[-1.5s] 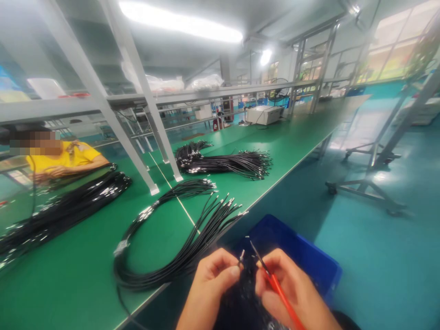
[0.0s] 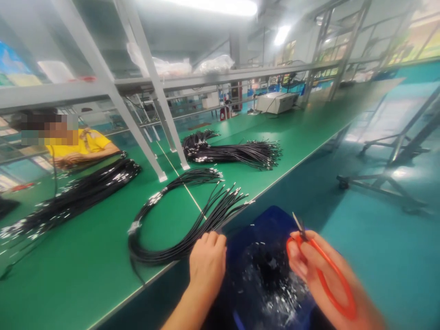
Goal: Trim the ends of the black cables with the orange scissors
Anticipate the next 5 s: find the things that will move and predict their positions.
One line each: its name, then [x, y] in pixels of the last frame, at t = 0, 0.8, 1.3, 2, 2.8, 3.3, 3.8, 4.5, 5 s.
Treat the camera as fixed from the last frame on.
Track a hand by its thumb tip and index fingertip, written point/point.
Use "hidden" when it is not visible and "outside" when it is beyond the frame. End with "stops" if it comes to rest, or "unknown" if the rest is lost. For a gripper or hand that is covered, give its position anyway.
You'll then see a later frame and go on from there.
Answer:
orange-handled scissors: [318, 260] [296, 264] [294, 261] [279, 255] [276, 254] [278, 251] [274, 250] [275, 253] [277, 247]
black cable: hidden [262, 251] [261, 258] [253, 253] [252, 250] [253, 248] [255, 246] [251, 245] [248, 245]
left hand: [223, 248]/[228, 250] [257, 255]/[255, 266] [261, 264]/[254, 272] [252, 242]/[252, 250] [251, 242]/[248, 248] [241, 242]/[253, 243] [245, 239]/[254, 244] [235, 239]/[248, 238] [252, 250]/[247, 260]
right hand: [296, 239]/[297, 240] [272, 249]/[284, 239] [270, 244]/[280, 237] [259, 244]/[264, 241] [258, 244]/[262, 242] [260, 241]/[264, 241] [258, 240]/[262, 235] [257, 239]/[263, 239] [254, 234]/[266, 225]

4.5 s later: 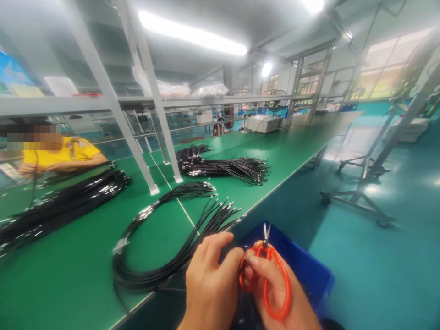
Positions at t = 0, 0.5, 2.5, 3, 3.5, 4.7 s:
orange-handled scissors: [267, 266] [269, 260] hidden [256, 285] [269, 275] [266, 271]
black cable: [244, 260] [242, 261] [233, 252] [236, 255] [241, 252] [244, 260]
left hand: [229, 255]/[242, 253] [245, 265]/[241, 277] [235, 256]/[236, 258] [236, 258]/[238, 262] [240, 256]/[243, 261] [245, 262]/[243, 275]
right hand: [251, 252]/[255, 252] [247, 248]/[258, 238] unknown

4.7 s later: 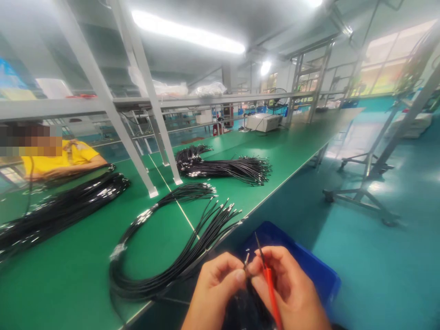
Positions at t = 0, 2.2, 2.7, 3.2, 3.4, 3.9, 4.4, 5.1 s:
orange-handled scissors: [269, 278] hidden [271, 300] [321, 274] [313, 271] [321, 270] [302, 279] [287, 283]
black cable: hidden hidden hidden hidden hidden [258, 286] [257, 255] [256, 282]
left hand: [247, 268]/[245, 281] [244, 268]/[242, 280] [246, 271]/[245, 278] outside [229, 299]/[228, 296] [254, 291]/[250, 286] [251, 255]/[259, 257] [254, 283]/[256, 296]

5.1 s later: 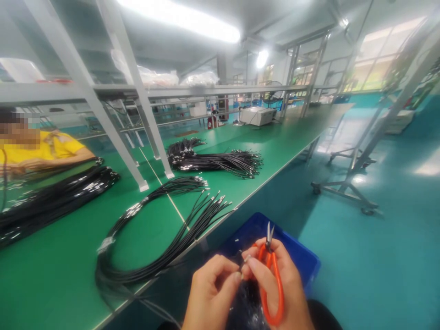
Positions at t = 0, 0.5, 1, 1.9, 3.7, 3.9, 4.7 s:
orange-handled scissors: [269, 268] [263, 266] [252, 266] [252, 262] [234, 285] [233, 284] [238, 282]
black cable: [241, 268] [237, 269] hidden hidden [217, 256] stops
left hand: [239, 269]/[241, 281] [237, 274]/[236, 286] [236, 259]/[234, 266] [221, 256]/[224, 248] [221, 256]/[218, 260] [224, 257]/[219, 260] [220, 256]/[220, 258]
right hand: [247, 252]/[258, 244] [242, 252]/[254, 245] [235, 253]/[241, 248] [238, 251]/[243, 253] [212, 291]/[221, 286] [211, 284]/[221, 280] unknown

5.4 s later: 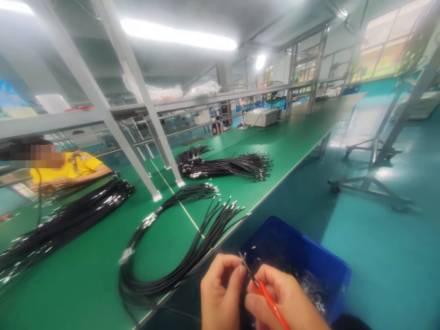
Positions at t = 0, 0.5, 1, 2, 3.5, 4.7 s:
orange-handled scissors: [263, 291] [280, 276] [272, 279] [276, 283] [300, 288] [309, 268]
black cable: [242, 263] [251, 265] [247, 269] [239, 266] [249, 268] hidden
left hand: [241, 265]/[243, 268] [247, 269]/[250, 275] [248, 270]/[246, 275] [242, 268]/[239, 275] [244, 274]/[251, 276] [252, 271]/[254, 274]
right hand: [243, 295]/[251, 294] [258, 259]/[265, 252] [248, 268]/[259, 261] [252, 283]/[257, 270] [293, 299]/[277, 286] [284, 250]/[291, 245]

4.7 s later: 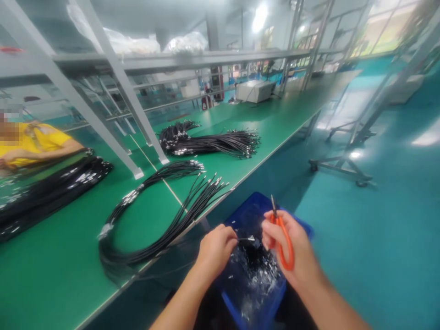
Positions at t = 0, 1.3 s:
orange-handled scissors: [280, 234] [249, 241]
black cable: [239, 239] [229, 240]
right hand: [260, 220]/[268, 216] [231, 236]/[234, 231]

